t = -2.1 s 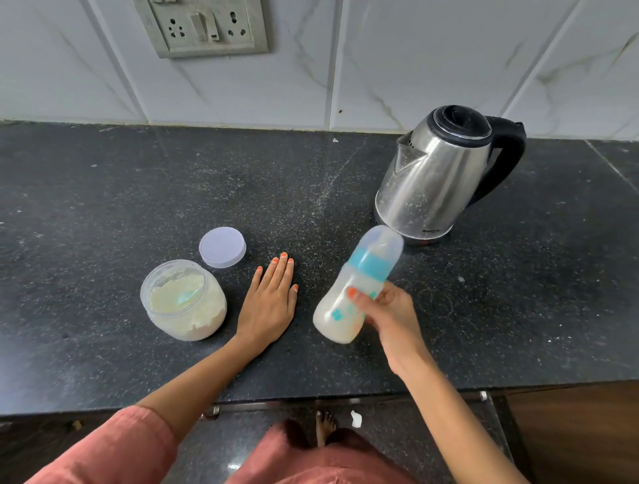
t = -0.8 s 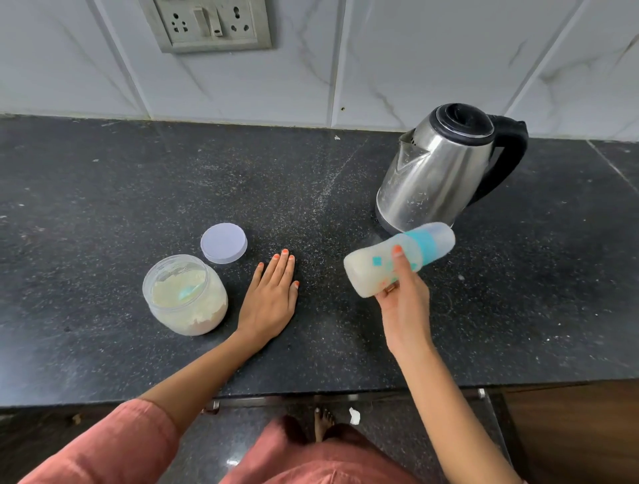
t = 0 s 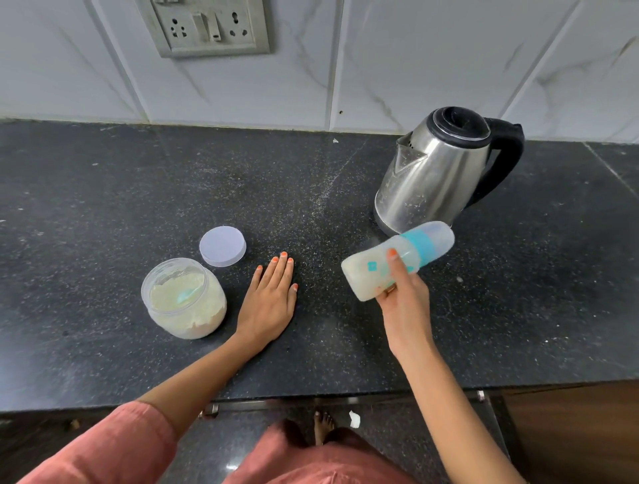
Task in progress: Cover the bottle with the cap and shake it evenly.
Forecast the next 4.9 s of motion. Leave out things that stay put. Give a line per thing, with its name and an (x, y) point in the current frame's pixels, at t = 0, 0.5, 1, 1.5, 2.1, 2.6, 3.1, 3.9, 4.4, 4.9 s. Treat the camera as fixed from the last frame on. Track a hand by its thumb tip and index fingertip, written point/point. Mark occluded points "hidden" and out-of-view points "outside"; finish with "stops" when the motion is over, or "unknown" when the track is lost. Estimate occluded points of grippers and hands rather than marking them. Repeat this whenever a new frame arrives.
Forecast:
baby bottle with blue collar and clear cap: (397, 261) (365, 277) (349, 292) (356, 284) (374, 273) (360, 288) (391, 263) (381, 267) (381, 269) (349, 289)
right hand: (388, 257)/(384, 245) (353, 274)/(353, 264) (339, 303)/(339, 286) (345, 292)/(347, 274) (366, 270)/(363, 258) (351, 299)/(346, 281) (382, 263)/(380, 248) (366, 265)/(368, 251) (364, 266)/(368, 253) (332, 304)/(338, 284)

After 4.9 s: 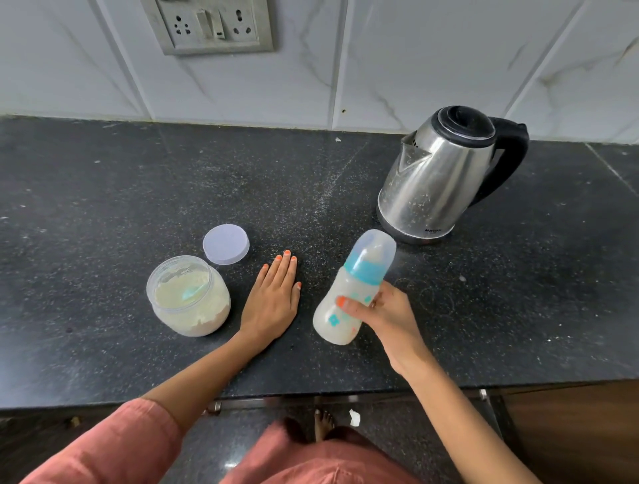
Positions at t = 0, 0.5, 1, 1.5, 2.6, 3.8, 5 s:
baby bottle with blue collar and clear cap: (354, 287) (373, 266) (395, 262) (352, 288) (365, 270) (354, 283) (351, 287)
right hand: (338, 302)/(344, 282) (361, 270)/(364, 255) (380, 256)/(380, 246) (343, 295)/(340, 280) (352, 272)/(352, 260) (338, 286)/(343, 273) (336, 297)/(339, 279)

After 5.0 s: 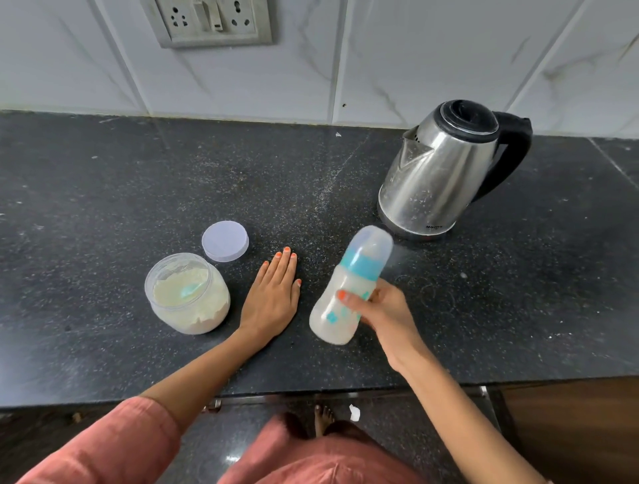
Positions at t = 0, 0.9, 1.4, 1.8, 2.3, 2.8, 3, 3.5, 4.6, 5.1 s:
baby bottle with blue collar and clear cap: (351, 285) (383, 275) (385, 260) (372, 283) (402, 253) (367, 274) (383, 264) (383, 264) (391, 261) (362, 274)
right hand: (337, 295)/(340, 277) (400, 248)/(365, 253) (374, 275)/(372, 253) (362, 292)/(363, 274) (392, 250)/(389, 239) (360, 278)/(357, 262) (375, 267)/(373, 253) (370, 267)/(370, 251) (376, 262)/(376, 250) (346, 278)/(353, 265)

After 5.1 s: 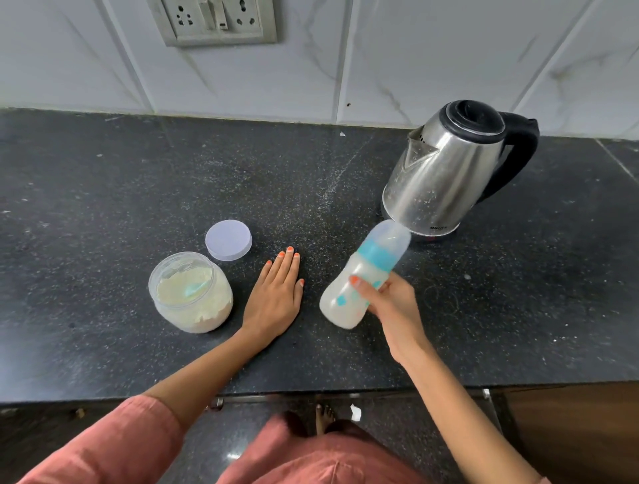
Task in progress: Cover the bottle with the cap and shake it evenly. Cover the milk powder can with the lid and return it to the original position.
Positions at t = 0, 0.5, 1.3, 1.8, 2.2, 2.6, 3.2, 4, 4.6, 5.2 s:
baby bottle with blue collar and clear cap: (365, 274) (349, 236) (336, 190) stops
round lavender lid: (229, 239) (229, 239) (229, 239) (229, 239) (229, 239) (230, 238) (231, 230) (189, 279) (188, 276) (194, 277)
left hand: (301, 277)/(295, 248) (300, 277)/(295, 248) (300, 277)/(296, 249) (302, 277)/(296, 247) (296, 267)/(302, 237) (187, 281)/(193, 225) (185, 329)/(186, 251) (193, 323)/(187, 257) stops
right hand: (349, 279)/(356, 265) (326, 248)/(349, 230) (317, 203)/(340, 184) (342, 221)/(349, 204) (306, 230)/(303, 222) (229, 243)/(237, 222) (212, 247)/(215, 208) (167, 308)/(154, 248) (139, 289)/(197, 247) (145, 299)/(178, 241)

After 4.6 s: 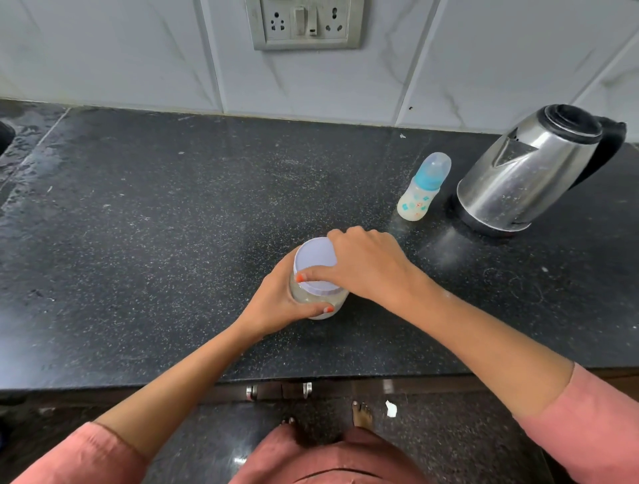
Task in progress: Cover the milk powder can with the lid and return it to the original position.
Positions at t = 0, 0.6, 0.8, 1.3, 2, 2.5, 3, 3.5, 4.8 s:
clear milk powder jar: (318, 284) (317, 285) (316, 285) (317, 285) (318, 285) (316, 285) (321, 284) (323, 211) (322, 185)
round lavender lid: (318, 264) (319, 266) (318, 267) (319, 267) (319, 268) (319, 269) (323, 266) (324, 192) (325, 163)
left hand: (335, 307)/(319, 243) (334, 306)/(319, 245) (336, 307)/(321, 247) (335, 306)/(321, 254) (335, 307)/(320, 256) (335, 307)/(321, 250) (323, 322)/(311, 254) (326, 240)/(308, 194) (301, 191)/(296, 172)
right hand: (296, 274)/(330, 237) (293, 285)/(309, 232) (329, 307)/(283, 250) (311, 293)/(295, 238) (324, 305)/(292, 260) (312, 297)/(296, 238) (321, 323)/(330, 253) (324, 243)/(332, 191) (344, 196)/(345, 183)

